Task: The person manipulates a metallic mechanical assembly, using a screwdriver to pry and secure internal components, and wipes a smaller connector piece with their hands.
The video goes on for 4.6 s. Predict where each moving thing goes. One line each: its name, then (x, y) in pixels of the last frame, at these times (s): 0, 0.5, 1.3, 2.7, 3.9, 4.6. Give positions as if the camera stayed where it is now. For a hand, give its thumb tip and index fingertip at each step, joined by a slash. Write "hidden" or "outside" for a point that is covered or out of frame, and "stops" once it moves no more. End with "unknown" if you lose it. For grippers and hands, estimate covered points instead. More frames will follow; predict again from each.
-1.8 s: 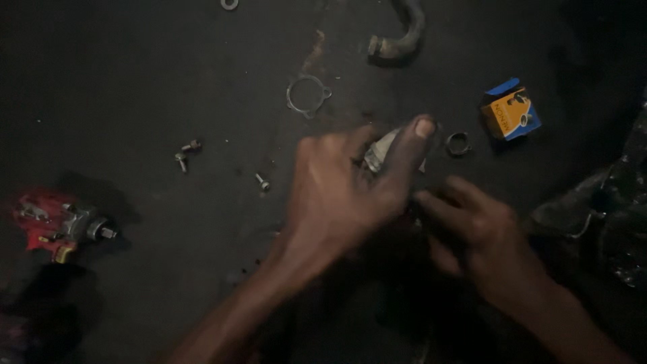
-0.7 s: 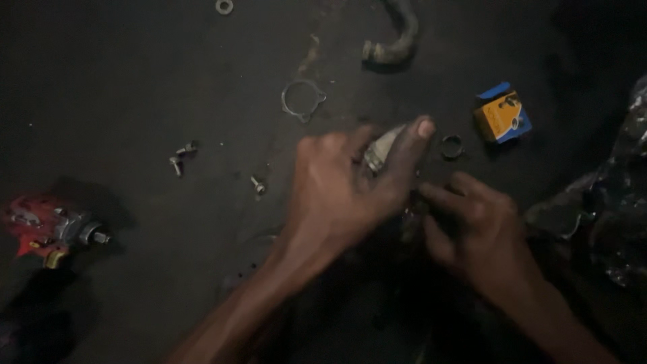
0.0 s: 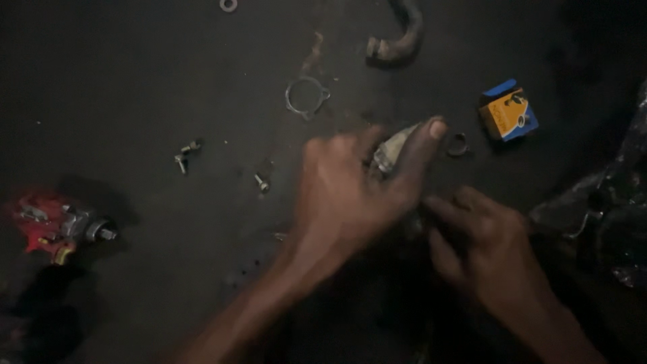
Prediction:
left hand: (431, 134)/(396, 172) (420, 135)/(391, 165) (422, 134)/(390, 177) (426, 139)/(394, 168) (436, 149)/(405, 182) (424, 144)/(391, 173)
right hand: (434, 238)/(429, 202) (438, 233)/(424, 202) (435, 233)/(432, 207) (429, 216)/(426, 187) (428, 235)/(406, 193) (411, 229)/(401, 192)

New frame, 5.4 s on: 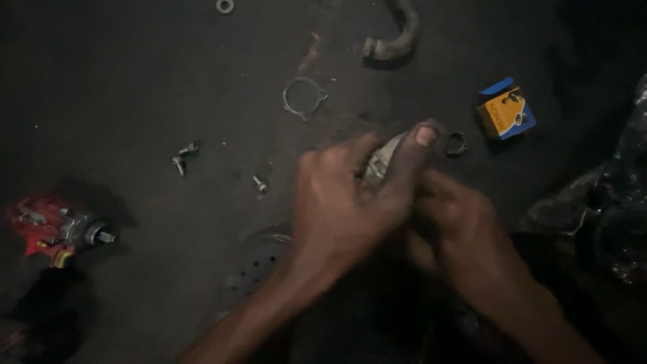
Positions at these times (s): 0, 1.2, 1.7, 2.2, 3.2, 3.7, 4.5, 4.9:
left hand: (422, 137)/(393, 180) (420, 142)/(393, 183) (426, 143)/(398, 179) (429, 145)/(393, 189) (424, 138)/(396, 172) (434, 146)/(396, 183) (423, 141)/(397, 180) (423, 139)/(387, 181)
right hand: (406, 234)/(390, 201) (463, 247)/(422, 222) (448, 253)/(422, 230) (457, 229)/(422, 205) (422, 248)/(422, 213) (443, 255)/(431, 233) (436, 248)/(426, 201) (433, 252)/(422, 202)

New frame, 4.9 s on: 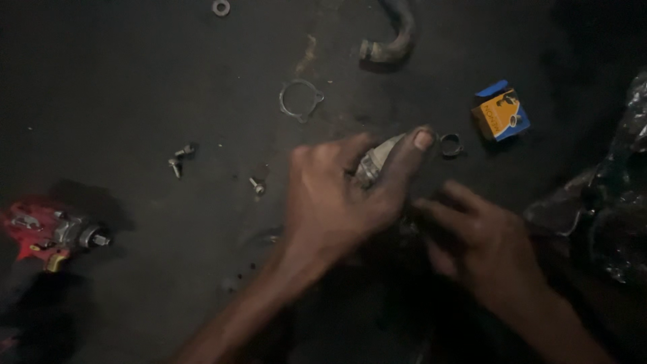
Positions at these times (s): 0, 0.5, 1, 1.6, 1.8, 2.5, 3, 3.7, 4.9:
metal cooler assembly with pipes and rubber hose: (373, 167) (370, 163) (375, 169) (374, 170) (376, 171) (377, 173) (377, 172) (381, 175) (383, 178)
left hand: (420, 139)/(385, 181) (410, 139)/(387, 174) (420, 147)/(390, 181) (419, 148)/(388, 185) (420, 152)/(388, 186) (420, 151)/(394, 189) (421, 153)/(389, 186) (423, 160)/(386, 193) (432, 159)/(402, 183)
right hand: (431, 251)/(420, 201) (428, 217)/(429, 189) (419, 224)/(423, 196) (416, 217)/(419, 194) (414, 226)/(419, 205) (421, 235)/(415, 205) (421, 230)/(412, 200) (422, 233)/(420, 200) (424, 218)/(422, 199)

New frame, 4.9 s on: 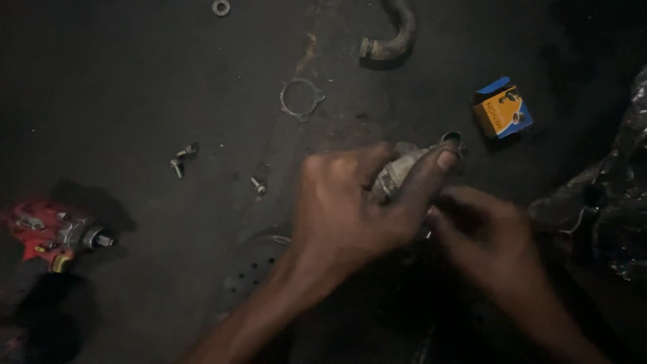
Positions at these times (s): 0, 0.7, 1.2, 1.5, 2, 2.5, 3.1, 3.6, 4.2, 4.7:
metal cooler assembly with pipes and rubber hose: (390, 181) (388, 178) (390, 178) (376, 178) (371, 183) (351, 194) (346, 197) (338, 235) (355, 266) (358, 272)
left hand: (440, 162)/(409, 186) (438, 159)/(405, 192) (438, 156)/(403, 187) (415, 145)/(392, 190) (323, 125)/(380, 160) (330, 142)/(327, 154) (309, 148)/(307, 164) (311, 242)/(306, 231) (312, 285)/(301, 279) (324, 296)/(318, 278)
right hand: (429, 220)/(427, 201) (424, 228)/(428, 222) (415, 224)/(420, 209) (416, 228)/(414, 204) (421, 202)/(424, 185) (495, 207)/(492, 219) (467, 226)/(447, 242) (493, 253)/(495, 275) (486, 318)/(465, 282) (484, 350)/(455, 314)

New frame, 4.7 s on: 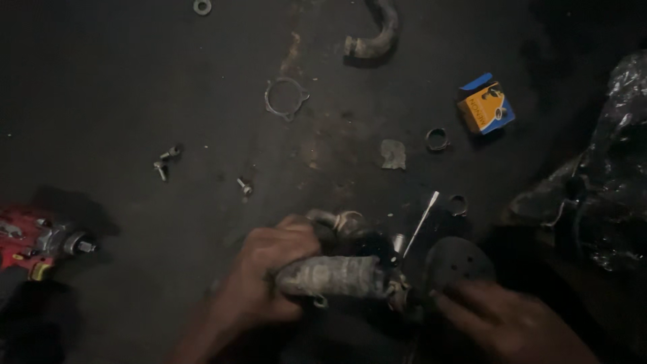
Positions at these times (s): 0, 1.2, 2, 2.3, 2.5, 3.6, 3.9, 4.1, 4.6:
metal cooler assembly with pipes and rubber hose: (349, 263) (356, 273) (349, 269) (350, 261) (343, 264) (370, 253) (375, 236) (388, 232) (367, 225)
left hand: (316, 288)/(310, 271) (329, 297)/(312, 289) (310, 302)/(313, 262) (310, 300)/(312, 257) (299, 315)/(299, 258) (337, 275)/(344, 229) (334, 264)/(362, 220) (353, 262)/(365, 230) (331, 248)/(345, 214)
right hand: (473, 330)/(445, 297) (455, 316)/(447, 325) (545, 340)/(555, 323) (546, 344)/(555, 323) (551, 348)/(557, 324) (490, 337)/(448, 302) (471, 296)/(458, 283) (472, 252)/(464, 239) (508, 318)/(530, 293)

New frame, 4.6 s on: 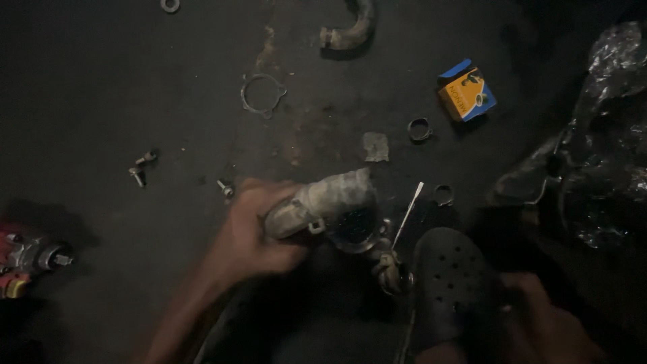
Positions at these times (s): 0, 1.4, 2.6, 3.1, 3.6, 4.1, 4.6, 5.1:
metal cooler assembly with pipes and rubber hose: (342, 220) (359, 233) (310, 268) (311, 265) (304, 261) (311, 266) stops
left hand: (306, 247)/(319, 211) (319, 254)/(344, 217) (228, 303)/(232, 298) (224, 307)/(230, 300) (229, 306)/(240, 301) (234, 303)/(241, 299) (226, 298)/(243, 294) (232, 298)/(251, 294)
right hand: (495, 304)/(516, 278) (435, 317)/(424, 302) (492, 320)/(492, 288) (551, 342)/(557, 317) (561, 347)/(569, 326) (563, 346)/(572, 329) (566, 355)/(577, 340) (546, 343)/(558, 333)

